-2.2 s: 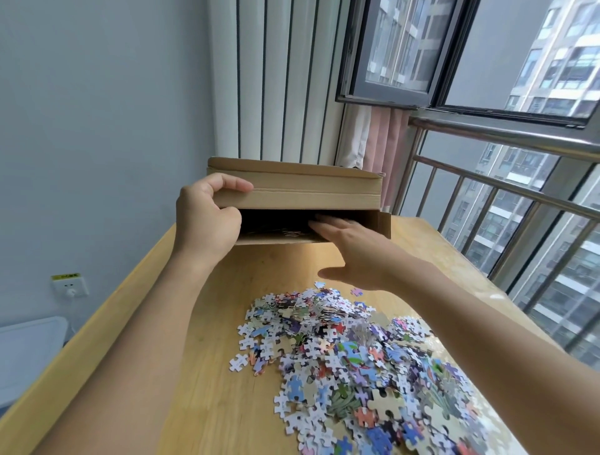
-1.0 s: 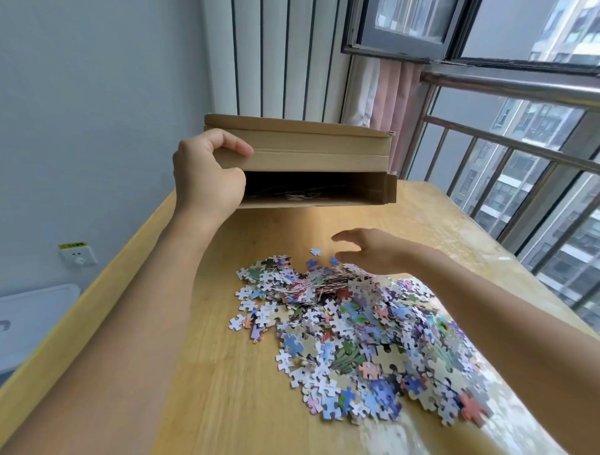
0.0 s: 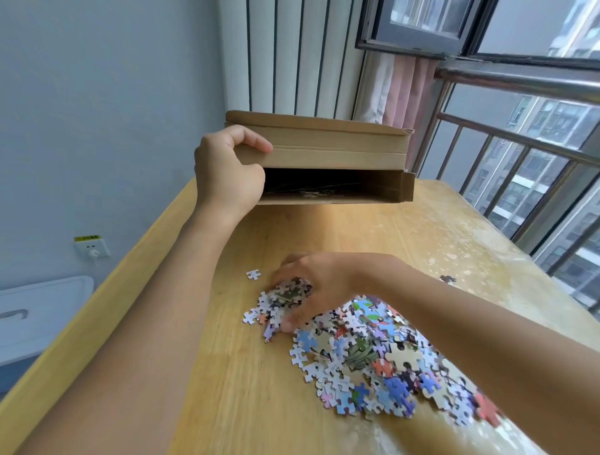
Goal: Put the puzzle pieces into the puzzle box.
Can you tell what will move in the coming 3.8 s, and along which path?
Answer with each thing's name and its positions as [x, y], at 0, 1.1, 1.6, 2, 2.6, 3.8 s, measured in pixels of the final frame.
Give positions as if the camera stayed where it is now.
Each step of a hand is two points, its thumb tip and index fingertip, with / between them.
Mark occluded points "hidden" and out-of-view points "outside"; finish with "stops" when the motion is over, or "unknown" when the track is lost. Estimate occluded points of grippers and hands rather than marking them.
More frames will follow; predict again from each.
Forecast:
handful of puzzle pieces: hidden [371, 274] [366, 252] [357, 191] [334, 188] hidden
right hand: [281, 325]/[269, 283] [371, 284]/[348, 264] [363, 258]/[354, 240] [361, 194]/[348, 179] [350, 181]/[344, 169] [345, 303]/[335, 249]

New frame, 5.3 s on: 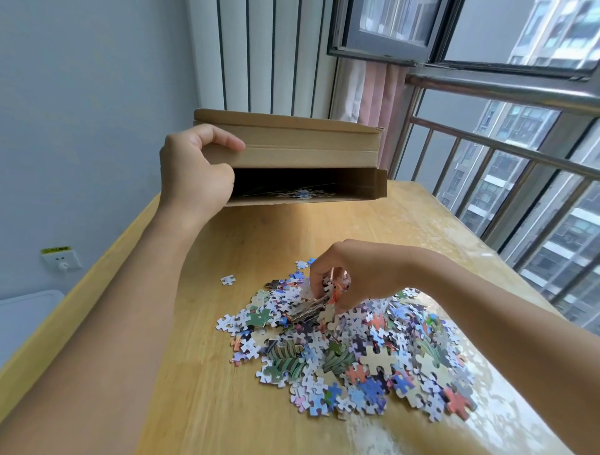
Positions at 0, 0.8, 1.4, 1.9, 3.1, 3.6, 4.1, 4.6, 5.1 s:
cardboard puzzle box: [291, 160] [292, 160] [291, 158] [292, 158] [299, 143] [292, 165] [286, 187] [277, 215] [210, 226]
handful of puzzle pieces: [332, 286] [333, 189] [311, 185] [307, 187] hidden hidden hidden hidden hidden
left hand: [216, 176]/[241, 145] [217, 176]/[243, 146] [218, 173]/[243, 143] [216, 174]/[242, 143] [227, 159]/[244, 146] [224, 173]/[240, 162] [214, 193]/[230, 184] [208, 236]/[228, 226] [127, 261]/[151, 246]
right hand: [334, 311]/[317, 295] [337, 207]/[333, 191] [337, 195]/[314, 188] [326, 191]/[316, 178] [344, 188]/[336, 186] [293, 244]/[293, 238] [201, 296]/[210, 270] [316, 294]/[313, 293] [262, 291]/[248, 301]

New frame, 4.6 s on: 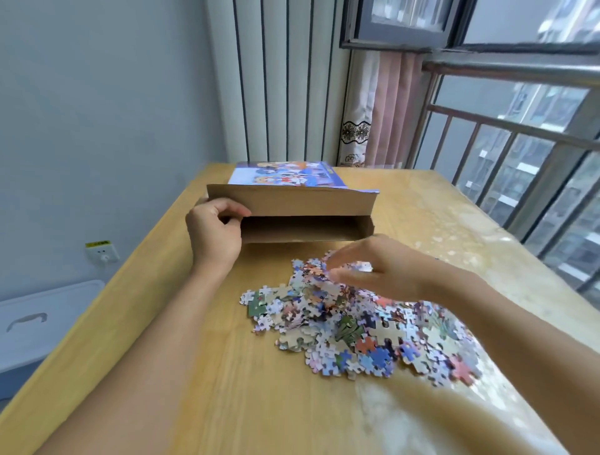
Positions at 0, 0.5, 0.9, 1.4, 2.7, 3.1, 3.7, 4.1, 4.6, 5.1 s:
cardboard puzzle box: [292, 202] [233, 213] [201, 217] [193, 214] [198, 238] [224, 213] [252, 229] [245, 228] [245, 228] [248, 224]
pile of puzzle pieces: [361, 317] [361, 317] [347, 322] [385, 311] [368, 314] [362, 314] stops
handful of puzzle pieces: hidden hidden hidden hidden hidden hidden [372, 266] [370, 273] [369, 252] [365, 257]
left hand: [231, 222]/[249, 212] [163, 243]/[183, 230] [130, 244]/[145, 234] [120, 238]/[134, 228] [129, 266]/[131, 259] [151, 239]/[168, 211] [199, 236]/[198, 220] [190, 229]/[188, 212] [191, 227]/[187, 208] [194, 222]/[191, 203]
right hand: [327, 270]/[326, 272] [280, 269]/[268, 279] [294, 266]/[293, 276] [199, 330]/[213, 300] [301, 295]/[312, 295] [393, 322]/[385, 247] [355, 282]/[363, 253] [356, 296]/[363, 263] [365, 270]/[362, 247] [361, 273]/[353, 253]

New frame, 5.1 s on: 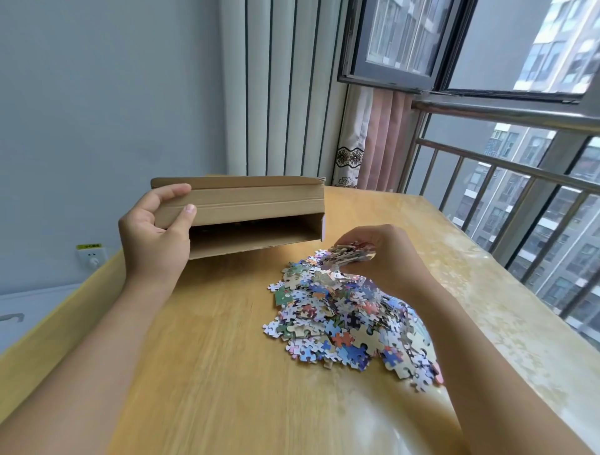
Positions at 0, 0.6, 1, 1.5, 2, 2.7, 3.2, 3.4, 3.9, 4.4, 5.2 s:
cardboard puzzle box: [241, 214] [239, 188] [247, 180] [247, 178] [249, 182] [244, 192] [230, 211] [228, 216] [232, 220] stops
handful of puzzle pieces: [348, 254] [288, 218] [296, 197] [287, 206] [287, 208] hidden hidden hidden hidden hidden hidden
left hand: [191, 207]/[190, 190] [183, 174]/[181, 154] [195, 163]/[196, 144] [196, 161]/[195, 143] [198, 164]/[197, 146] [192, 178]/[188, 157] [175, 201]/[173, 182] [176, 207]/[175, 190] [183, 211]/[181, 196] [185, 211]/[183, 197] [184, 207]/[181, 192]
right hand: [343, 269]/[337, 249] [310, 227]/[286, 204] [312, 202]/[297, 197] [311, 200]/[300, 198] [304, 205]/[299, 203] [276, 229]/[270, 227] [247, 289]/[256, 272] [280, 295]/[295, 295] [350, 344]/[347, 259] [338, 332]/[324, 261] [333, 295]/[306, 278]

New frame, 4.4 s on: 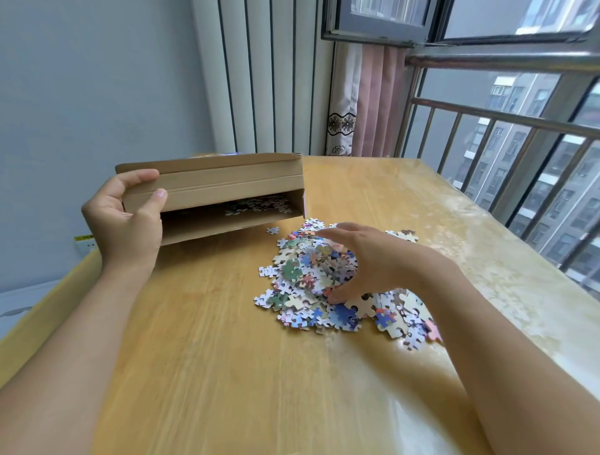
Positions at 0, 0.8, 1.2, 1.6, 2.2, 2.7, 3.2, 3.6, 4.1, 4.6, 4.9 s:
cardboard puzzle box: [215, 195] [215, 193] [212, 192] [212, 191] [211, 191] [211, 188] [206, 178] [203, 176] [207, 179] stops
handful of puzzle pieces: hidden hidden hidden [324, 257] [339, 246] [327, 223] [239, 192] [235, 200] [238, 201] [248, 201] [246, 201]
left hand: [162, 189]/[158, 173] [160, 185]/[154, 169] [159, 184]/[153, 167] [159, 182]/[152, 166] [158, 182]/[152, 165] [156, 177]/[150, 161] [149, 169]/[137, 147] [146, 167]/[133, 145] [151, 168]/[140, 148] stops
right hand: [330, 298]/[313, 230] [324, 263]/[296, 249] [325, 295]/[292, 246] [324, 270]/[301, 235] [334, 253]/[324, 235] [312, 237]/[313, 218] [256, 191]/[244, 183] [259, 199]/[243, 193] [251, 197]/[260, 201] [255, 203]/[267, 196] [250, 204]/[254, 204]

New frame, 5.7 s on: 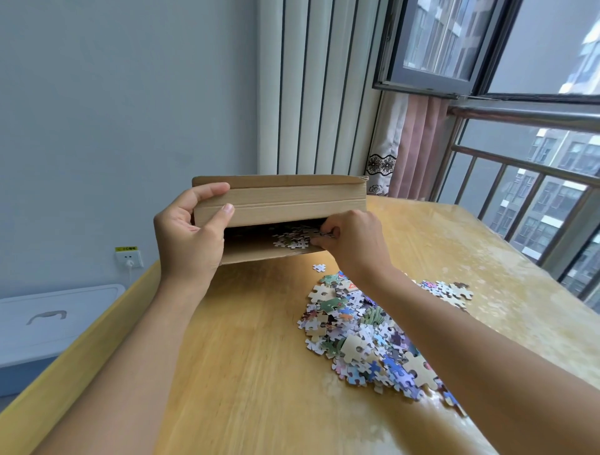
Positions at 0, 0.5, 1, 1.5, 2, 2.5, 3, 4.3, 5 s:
cardboard puzzle box: [279, 218] [282, 219] [278, 218] [280, 218] [280, 219] [281, 223] [281, 222] [279, 212] [276, 203]
pile of puzzle pieces: [371, 338] [371, 338] [371, 338] [371, 338] [387, 342] [380, 338] stops
handful of puzzle pieces: hidden hidden hidden hidden hidden hidden [379, 313] [345, 243] [297, 227]
left hand: [229, 202]/[228, 186] [228, 204]/[228, 185] [226, 204]/[224, 184] [225, 203]/[223, 185] [226, 204]/[224, 186] [230, 206]/[229, 191] [230, 207]/[230, 191] [224, 196]/[222, 179] [221, 187]/[217, 167]
right hand: [316, 238]/[325, 237] [301, 271]/[302, 256] [295, 249]/[306, 240] [335, 276]/[329, 259] [338, 308]/[327, 295] [370, 350]/[347, 283] [370, 340]/[347, 271] [344, 251]/[335, 230] [319, 226]/[318, 220]

